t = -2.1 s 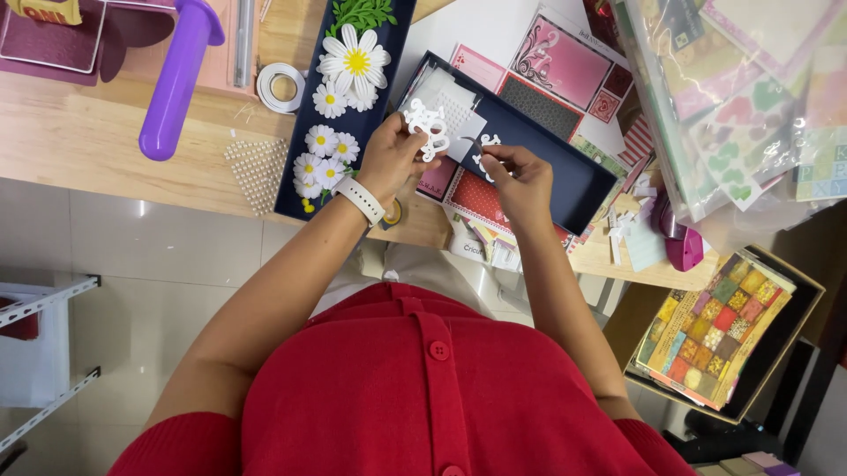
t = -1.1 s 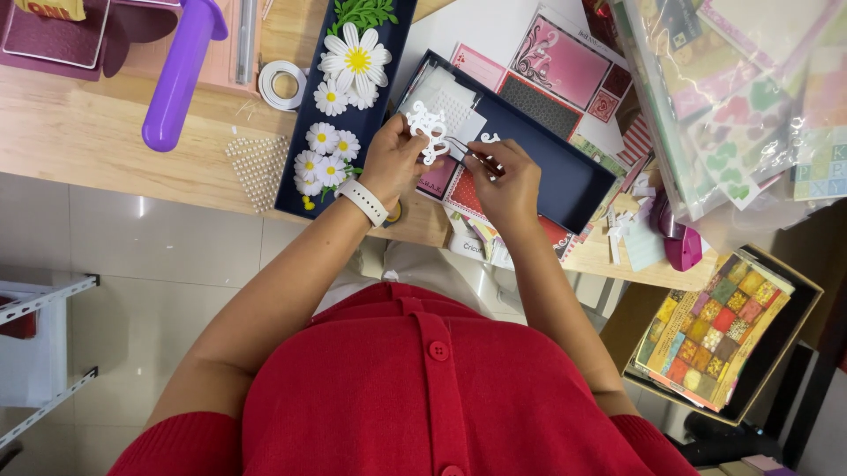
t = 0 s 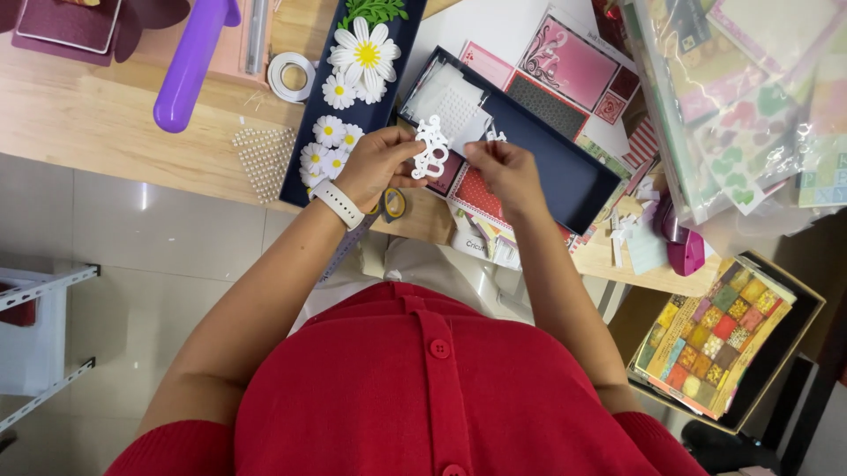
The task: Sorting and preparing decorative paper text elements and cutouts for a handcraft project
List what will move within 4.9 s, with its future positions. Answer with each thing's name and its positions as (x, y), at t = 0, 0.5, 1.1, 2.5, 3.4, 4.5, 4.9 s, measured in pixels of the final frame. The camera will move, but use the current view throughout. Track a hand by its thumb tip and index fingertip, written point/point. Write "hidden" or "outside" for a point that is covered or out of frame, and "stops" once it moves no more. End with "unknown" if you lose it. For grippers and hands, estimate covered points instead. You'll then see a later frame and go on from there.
white die-cut paper lettering with heart: (430, 147) (433, 163) (417, 160) (364, 172) (380, 176) (384, 177) (378, 168)
red-handled metal tweezers: (487, 136) (465, 164) (460, 178) (430, 166) (416, 149) stops
left hand: (425, 145)/(420, 149) (423, 151)/(424, 162) (405, 146)/(403, 152) (344, 181)/(334, 178) (364, 186)/(359, 182) (364, 175)/(360, 171) (349, 169)/(356, 164)
right hand: (467, 149)/(470, 153) (429, 175)/(450, 193) (427, 190)/(436, 194) (419, 185)/(429, 159) (382, 194)/(384, 192) (381, 192)/(386, 191) (415, 156)/(421, 141)

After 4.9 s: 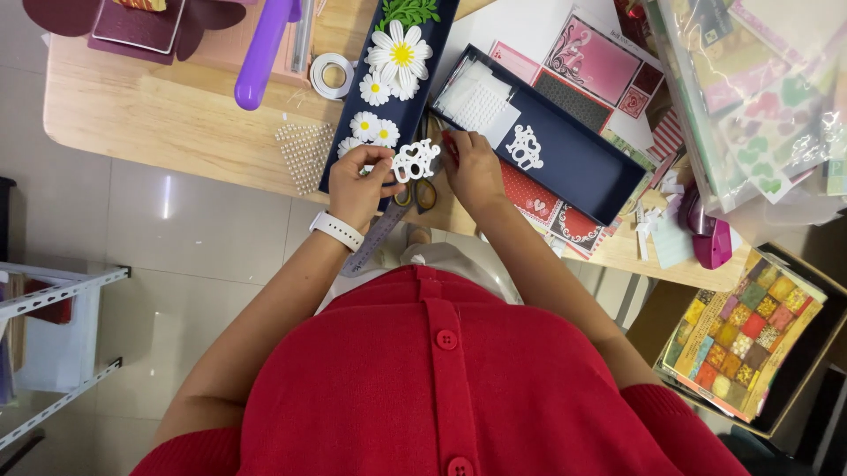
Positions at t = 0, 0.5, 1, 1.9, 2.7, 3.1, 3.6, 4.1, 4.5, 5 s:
white die-cut paper lettering with heart: (416, 160) (424, 152) (444, 155) (440, 159) (439, 159) (441, 157) (442, 159) (445, 160) (446, 163) (447, 167)
red-handled metal tweezers: (447, 140) (477, 167) (472, 188) (465, 189) (458, 198) (467, 213) (471, 190) stops
left hand: (388, 161)/(395, 155) (405, 162)/(401, 145) (430, 174)/(423, 149) (425, 177)/(421, 152) (423, 179)/(422, 155) (424, 174)/(422, 153) (423, 176)/(423, 150) (427, 176)/(426, 148) (427, 181)/(428, 150) (430, 182)/(438, 148)
right hand: (445, 153)/(452, 138) (481, 187)/(483, 163) (468, 190)/(471, 173) (463, 188)/(462, 178) (454, 200)/(455, 190) (458, 200)/(459, 190) (462, 190)/(461, 180) stops

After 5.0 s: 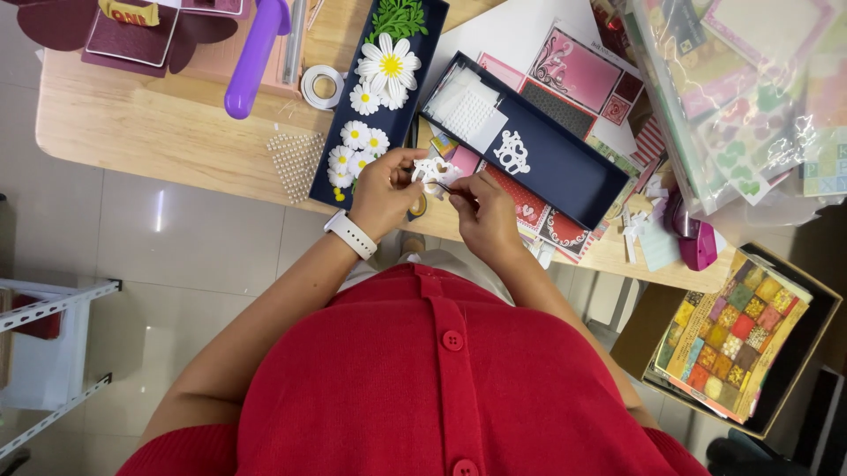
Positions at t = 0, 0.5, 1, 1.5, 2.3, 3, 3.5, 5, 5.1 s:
white die-cut paper lettering with heart: (435, 172) (438, 177) (440, 173) (439, 170) (438, 167) (422, 172) (413, 175) (418, 169) (419, 168)
red-handled metal tweezers: (457, 192) (461, 195) (465, 197) (465, 194) (464, 189) (468, 175) (453, 157) (451, 190) (452, 190)
left hand: (419, 187)/(425, 154) (425, 183)/(431, 155) (426, 183)/(428, 151) (427, 182)/(428, 149) (423, 180)/(424, 145) (408, 181)/(410, 151) (399, 185)/(399, 156) (410, 183)/(413, 154) (411, 183)/(414, 154)
right hand: (453, 195)/(451, 187) (456, 198)/(453, 191) (454, 196)/(454, 186) (455, 191)/(453, 184) (453, 188)/(453, 180) (468, 180)/(469, 169) (465, 170)/(458, 164) (425, 174)/(423, 170) (427, 172)/(424, 171)

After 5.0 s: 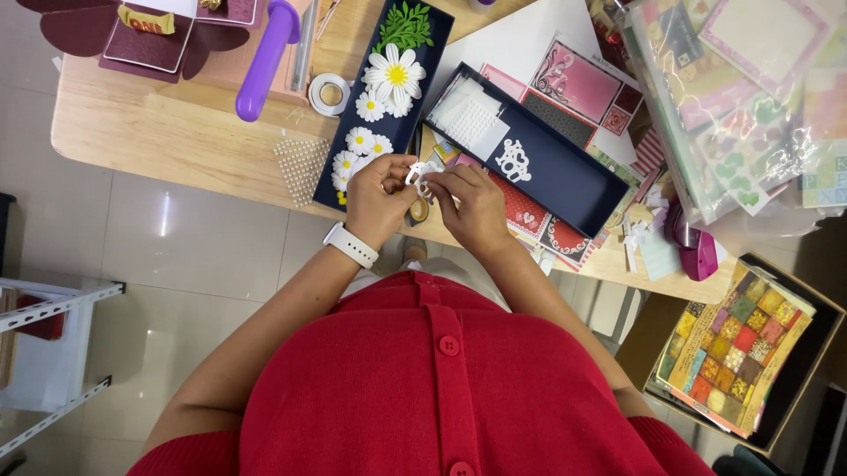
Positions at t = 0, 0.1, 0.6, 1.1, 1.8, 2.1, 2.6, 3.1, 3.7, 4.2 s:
red-handled metal tweezers: (453, 197) (453, 196) (457, 196) (456, 198) (455, 197) (464, 187) (465, 166) (453, 188) stops
right hand: (428, 181)/(425, 177) (429, 179)/(426, 177) (432, 178)/(430, 178) (430, 180)/(428, 174) (430, 179)/(426, 174) (444, 169)/(441, 164) (463, 164)/(459, 148) (433, 176)/(431, 171) stops

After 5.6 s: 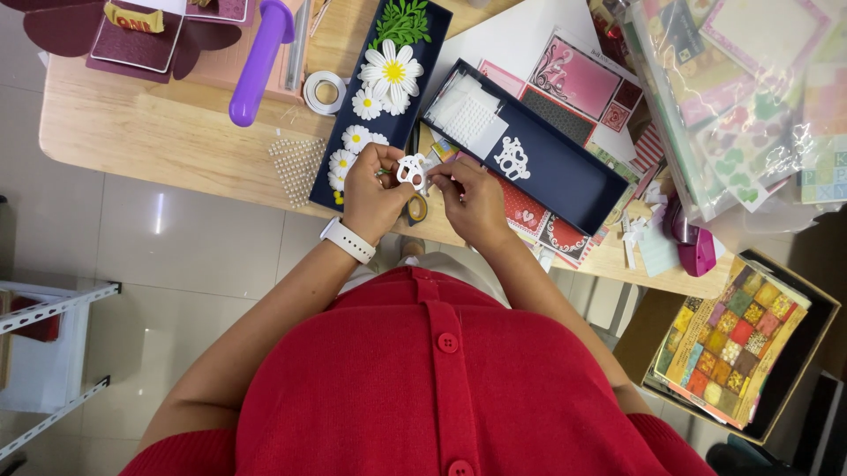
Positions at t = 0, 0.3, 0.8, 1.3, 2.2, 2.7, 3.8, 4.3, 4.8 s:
white die-cut paper lettering with heart: (413, 171) (414, 173) (418, 174) (408, 165) (413, 166) (399, 165) (399, 160) stops
red-handled metal tweezers: (457, 188) (456, 187) (454, 194) (463, 172) (464, 212) (464, 173) (446, 192) (446, 189) (450, 187)
left hand: (403, 185)/(401, 156) (405, 191)/(404, 162) (404, 187)/(400, 161) (395, 183)/(386, 155) (422, 178)/(415, 169) (409, 177)/(403, 165) (414, 169)/(406, 159) stops
right hand: (435, 175)/(429, 173) (437, 178)/(431, 176) (449, 174)/(442, 168) (447, 173)/(463, 173) (439, 167)/(439, 177) (449, 172)/(450, 167) (423, 175)/(418, 163) stops

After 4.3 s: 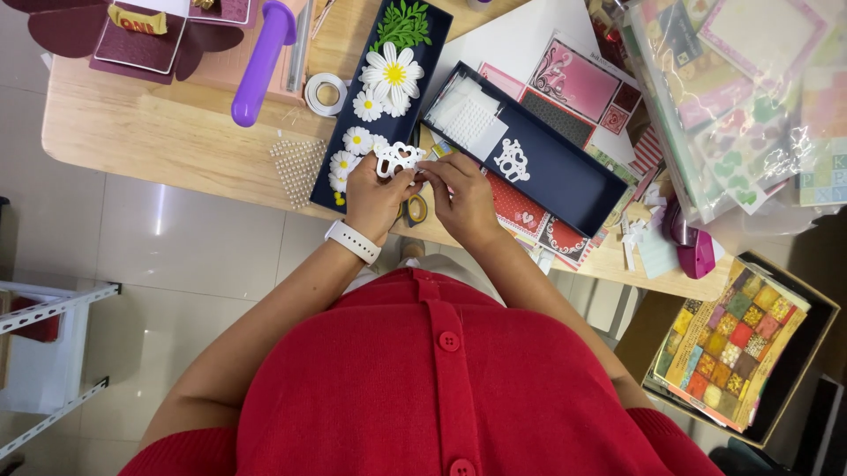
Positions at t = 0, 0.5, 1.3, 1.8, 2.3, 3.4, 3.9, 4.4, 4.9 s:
red-handled metal tweezers: (446, 189) (450, 187) (461, 172) (447, 191) (446, 191) (452, 188) (455, 189) (462, 176) (462, 173)
right hand: (425, 169)/(417, 165) (431, 164)/(421, 161) (452, 162)/(451, 140) (426, 174)/(420, 165) (426, 174)/(418, 168) (430, 178)/(427, 165) (435, 175)/(429, 168) (457, 166)/(444, 159) (446, 171)/(451, 158)

